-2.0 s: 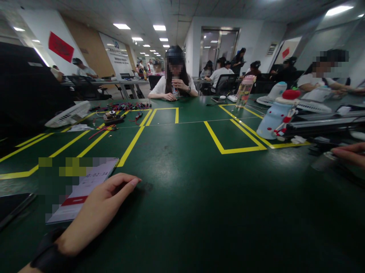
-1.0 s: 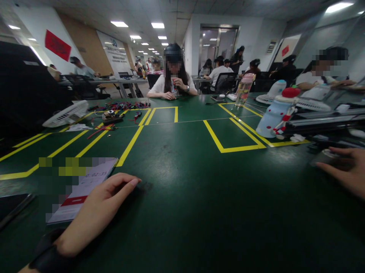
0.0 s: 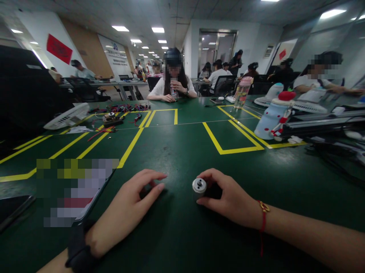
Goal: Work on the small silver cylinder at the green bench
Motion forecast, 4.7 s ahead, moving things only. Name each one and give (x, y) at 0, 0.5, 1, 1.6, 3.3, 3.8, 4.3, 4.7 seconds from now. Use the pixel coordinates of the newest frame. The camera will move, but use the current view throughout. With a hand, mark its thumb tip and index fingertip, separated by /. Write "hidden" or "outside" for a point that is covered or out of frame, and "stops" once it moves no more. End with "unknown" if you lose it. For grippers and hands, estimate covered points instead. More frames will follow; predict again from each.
small silver cylinder: (199, 188) (200, 189) (203, 189) (322, 160) (316, 160) (316, 160) (312, 154) (307, 146)
tiny metal gear: (199, 184) (196, 188) (193, 193) stops
left hand: (163, 186)/(168, 175) (198, 180)/(201, 183) (194, 191)/(196, 187) (138, 177)/(140, 170) (138, 177)/(141, 175) stops
right hand: (200, 204)/(198, 180) (201, 204)/(198, 185) (205, 199)/(200, 176) (309, 161)/(326, 146) unknown

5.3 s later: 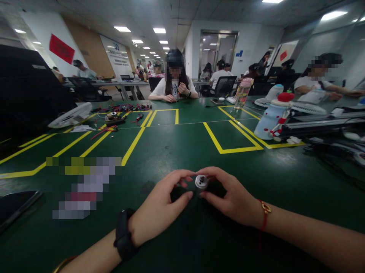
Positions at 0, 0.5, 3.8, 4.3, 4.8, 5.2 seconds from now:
small silver cylinder: (201, 184) (200, 189) (309, 159) (309, 159) (311, 158) (244, 172)
left hand: (191, 193)/(197, 176) (197, 178)/(201, 183) (144, 184)/(147, 180) (145, 183)/(147, 180) (144, 184)/(145, 180) (163, 193)/(166, 184)
right hand: (204, 196)/(198, 177) (200, 203)/(202, 179) unknown

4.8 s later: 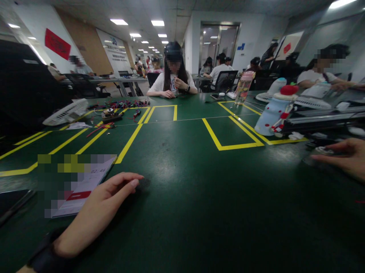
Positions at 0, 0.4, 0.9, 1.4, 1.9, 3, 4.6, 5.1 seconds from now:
small silver cylinder: (317, 155) (244, 170) (204, 186) (192, 187) (196, 195) (202, 182) hidden (303, 156)
left hand: (139, 181)/(141, 177) (159, 191)/(163, 181) (192, 197)/(201, 176) (193, 194)/(192, 185) (200, 191)/(199, 216) (191, 174)/(194, 176) (145, 178)/(146, 181) (143, 179)/(145, 180)
right hand: (314, 157)/(331, 152) (246, 172)/(247, 158) (204, 168)/(196, 181) (204, 171)/(204, 183) (202, 190)/(192, 175) (202, 192)/(201, 168) (279, 144)/(277, 142) unknown

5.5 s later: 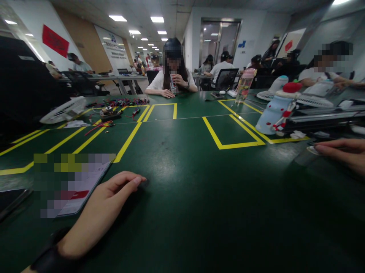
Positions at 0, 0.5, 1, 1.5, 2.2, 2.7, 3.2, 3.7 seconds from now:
small silver cylinder: (306, 155) (306, 155) (307, 155) (308, 154) (195, 190) (200, 188) (219, 173) (318, 155)
tiny metal gear: hidden hidden hidden hidden (196, 185) (188, 173) (194, 192) (194, 192)
left hand: (141, 179)/(143, 180) (140, 179)/(144, 181) (142, 179)/(145, 182) (143, 179)/(145, 182) (195, 195)/(198, 181) (186, 175)/(190, 178) (179, 183)/(182, 179) (135, 178)/(140, 180)

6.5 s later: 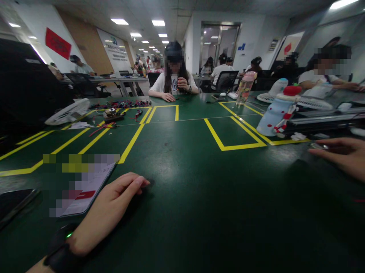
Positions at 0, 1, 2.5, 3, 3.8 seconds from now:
small silver cylinder: hidden (205, 186) (268, 155) (323, 158) (323, 158)
left hand: (144, 179)/(147, 185) (197, 177)/(201, 181) (160, 179)/(163, 179) (142, 178)/(143, 180) (143, 179)/(144, 182)

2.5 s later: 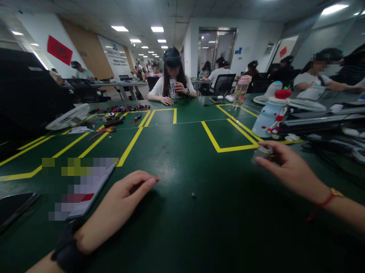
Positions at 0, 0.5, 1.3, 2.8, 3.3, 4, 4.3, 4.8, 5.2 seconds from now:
small silver cylinder: (261, 155) (314, 158) (314, 158) (314, 156) (200, 187) (200, 184) (201, 184) (248, 161) (309, 156)
tiny metal gear: (193, 195) (193, 195) hidden hidden hidden (189, 183) (196, 193) (194, 191) (194, 191)
left hand: (156, 181)/(160, 181) (139, 180)/(141, 183) (141, 181)/(142, 184) (141, 182)/(143, 185) (149, 178)/(151, 183) (190, 183)/(191, 185) (197, 193)/(196, 194) (164, 187)/(168, 187) (144, 184)/(149, 190)
right hand: (259, 160)/(260, 146) (257, 172)/(258, 152) (315, 147)/(322, 147) (312, 153)/(325, 151) (205, 194)/(201, 180) (203, 196)/(195, 177) (201, 196)/(196, 174) (245, 167)/(246, 152) (288, 155)/(309, 139)

